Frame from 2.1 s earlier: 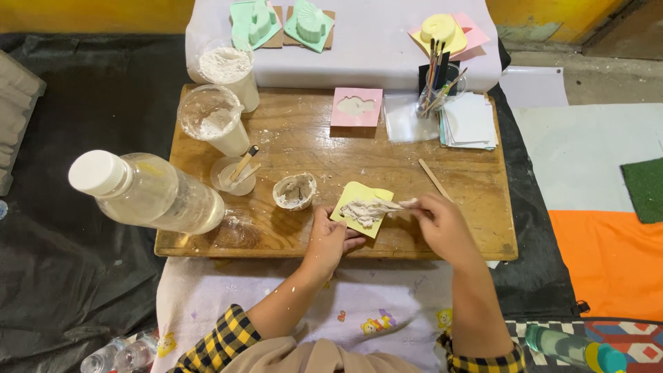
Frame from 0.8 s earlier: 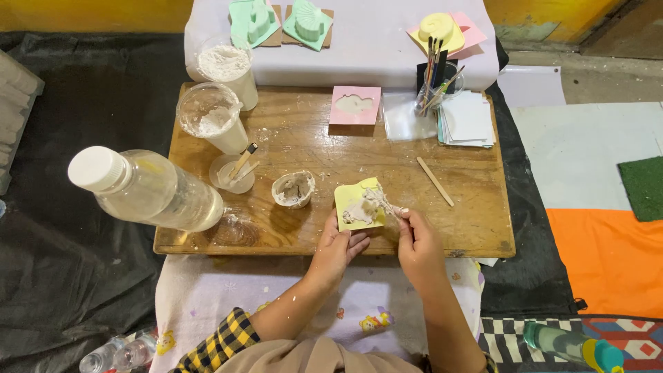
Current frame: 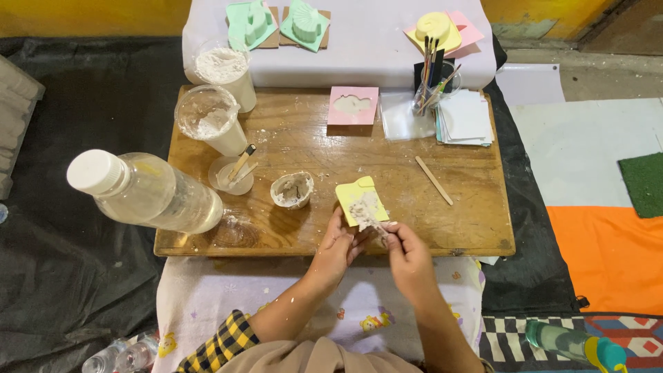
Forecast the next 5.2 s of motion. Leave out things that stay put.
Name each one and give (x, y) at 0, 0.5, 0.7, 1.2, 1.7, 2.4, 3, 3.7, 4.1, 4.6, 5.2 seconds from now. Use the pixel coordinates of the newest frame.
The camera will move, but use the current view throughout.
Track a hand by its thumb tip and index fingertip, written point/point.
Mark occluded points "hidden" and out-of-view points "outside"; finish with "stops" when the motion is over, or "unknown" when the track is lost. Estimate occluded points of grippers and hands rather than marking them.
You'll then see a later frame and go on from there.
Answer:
plaster-coated wooden stick with black tip: (379, 228) (386, 214) (378, 213) (388, 213) (376, 227) (366, 217) (364, 213) (370, 207) (379, 202) (381, 202) (372, 198)
left hand: (355, 234)/(345, 200) (344, 229)/(340, 206) (340, 229)/(340, 204) (334, 226)/(341, 205) stops
right hand: (391, 235)/(382, 230) (397, 223)/(392, 221) (389, 224)/(381, 226) (408, 225)/(396, 224) (399, 230)/(391, 229) (390, 224)/(382, 227) (387, 217)/(382, 224) (391, 213)/(393, 220) (408, 207)/(406, 213) (406, 206)/(401, 209) (393, 206)/(390, 208)

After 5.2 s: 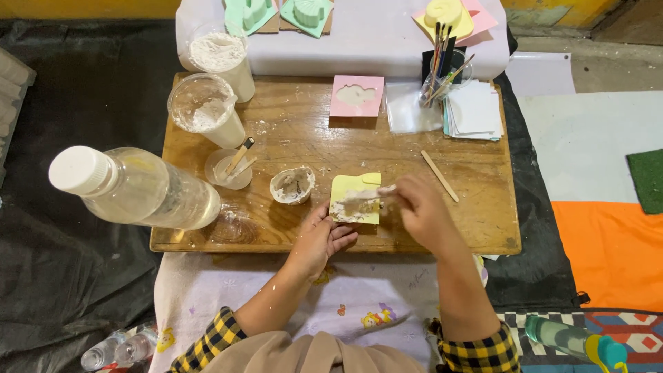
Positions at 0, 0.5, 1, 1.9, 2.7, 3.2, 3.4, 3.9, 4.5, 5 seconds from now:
yellow silicone mold with plaster: (355, 198) (353, 196) (354, 197) (335, 200) (361, 182) (337, 199) (346, 196) (350, 194) stops
plaster-coated wooden stick with black tip: (375, 194) (375, 191) (391, 184) (310, 177) (304, 175) stops
wooden craft stick: (241, 170) (241, 170) (241, 170) (241, 170) (248, 167) (283, 158) (318, 172) (331, 186) (384, 188) (371, 200)
right hand: (397, 202)/(393, 204) (400, 194)/(393, 196) (409, 201)/(402, 197) (333, 178)/(332, 183) (272, 157)/(269, 159) (305, 158)/(305, 163) (349, 174)/(348, 177) (358, 194)/(354, 191) (405, 206)/(404, 205) (385, 235)/(382, 212)

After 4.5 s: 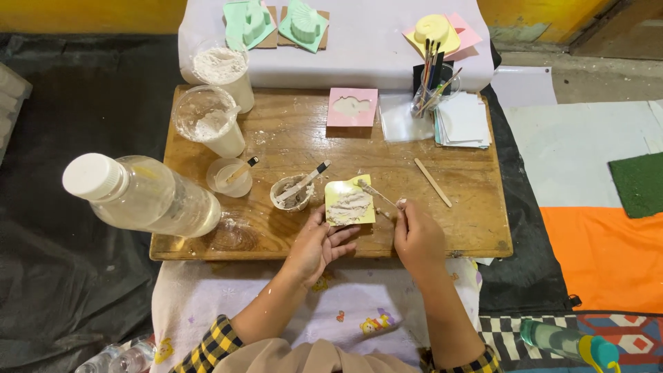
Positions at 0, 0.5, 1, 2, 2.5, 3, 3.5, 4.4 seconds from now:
wooden craft stick: (380, 195) (367, 207) (359, 218) (363, 222) (383, 197) (374, 215) (385, 190) (382, 192)
right hand: (401, 212)/(399, 210) (382, 241)/(378, 218) (378, 249)/(368, 223) (383, 238)/(375, 230) (402, 220)/(397, 209) (392, 243)/(387, 232) (406, 215)/(402, 207) (402, 217)/(397, 206)

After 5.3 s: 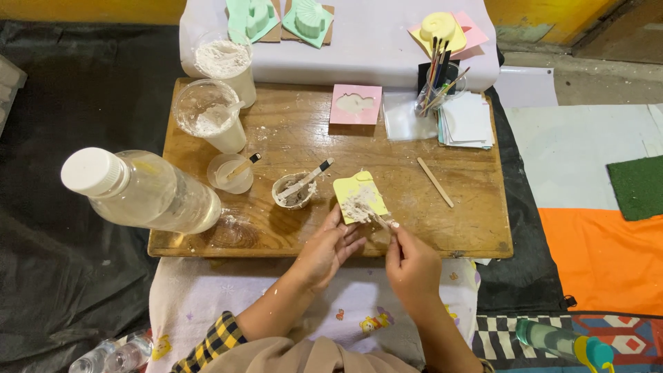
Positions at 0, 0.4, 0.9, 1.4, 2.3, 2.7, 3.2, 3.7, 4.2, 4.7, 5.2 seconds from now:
wooden craft stick: (377, 218) (374, 226) (368, 234) (381, 201) (376, 212) (366, 209) (377, 196) (387, 219) (373, 210) stops
left hand: (350, 228)/(344, 198) (354, 250)/(350, 206) (351, 250)/(354, 210) (335, 242)/(337, 202) (331, 241)/(335, 202) (330, 241)/(339, 202) (326, 239)/(337, 200) (322, 233)/(335, 199) (322, 230)/(337, 202) (319, 229)/(335, 198) (318, 229)/(332, 200)
right hand: (395, 241)/(390, 228) (383, 251)/(376, 252) (379, 252)/(368, 241) (395, 223)/(392, 212) (395, 236)/(390, 230) (373, 236)/(373, 228) (392, 222)/(392, 218) (404, 236)/(398, 228) (404, 241)/(396, 232) (399, 244)/(391, 235) (404, 244)/(394, 234)

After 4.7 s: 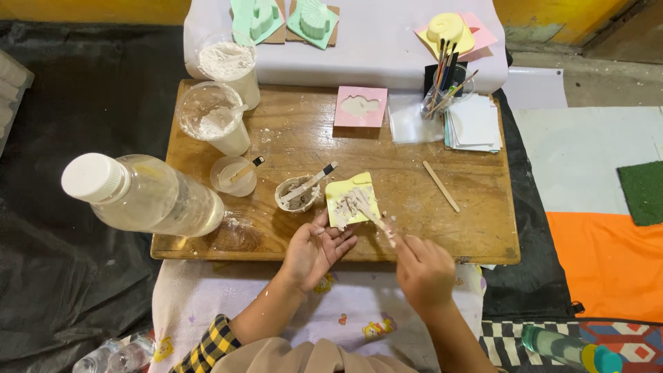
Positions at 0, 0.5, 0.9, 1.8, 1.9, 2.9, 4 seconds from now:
wooden craft stick: (374, 218) (378, 217) (384, 204) (366, 231) (369, 236) (378, 216) (361, 232)
left hand: (321, 233)/(337, 201) (320, 233)/(334, 203) (320, 232)/(333, 200) (329, 237)/(339, 203) (331, 241)/(343, 203) (335, 247)/(336, 208) (329, 240)/(339, 204)
right hand: (402, 249)/(394, 239) (408, 249)/(397, 238) (406, 232)/(398, 227) (380, 266)/(379, 257) (377, 270)/(376, 260) (386, 239)/(388, 234) (377, 264)/(366, 240)

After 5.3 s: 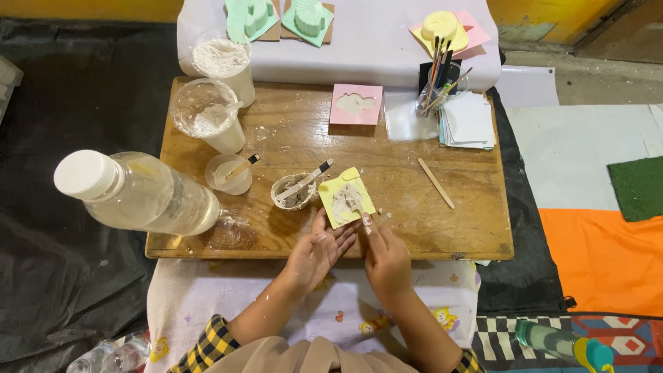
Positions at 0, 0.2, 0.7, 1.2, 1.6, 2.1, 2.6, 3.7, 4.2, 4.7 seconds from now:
wooden craft stick: (363, 213) (356, 222) (377, 222) (365, 213) (355, 228) (364, 203) (371, 216) (384, 201) (376, 204) (388, 213)
right hand: (369, 241)/(367, 226) (365, 251)/(358, 234) (389, 235)/(374, 232) (379, 248)/(373, 231) (374, 246)/(365, 254) (386, 226)/(375, 228) (393, 228)/(381, 227) (407, 220)/(393, 206) (394, 234)/(388, 222) (410, 240)/(404, 233)

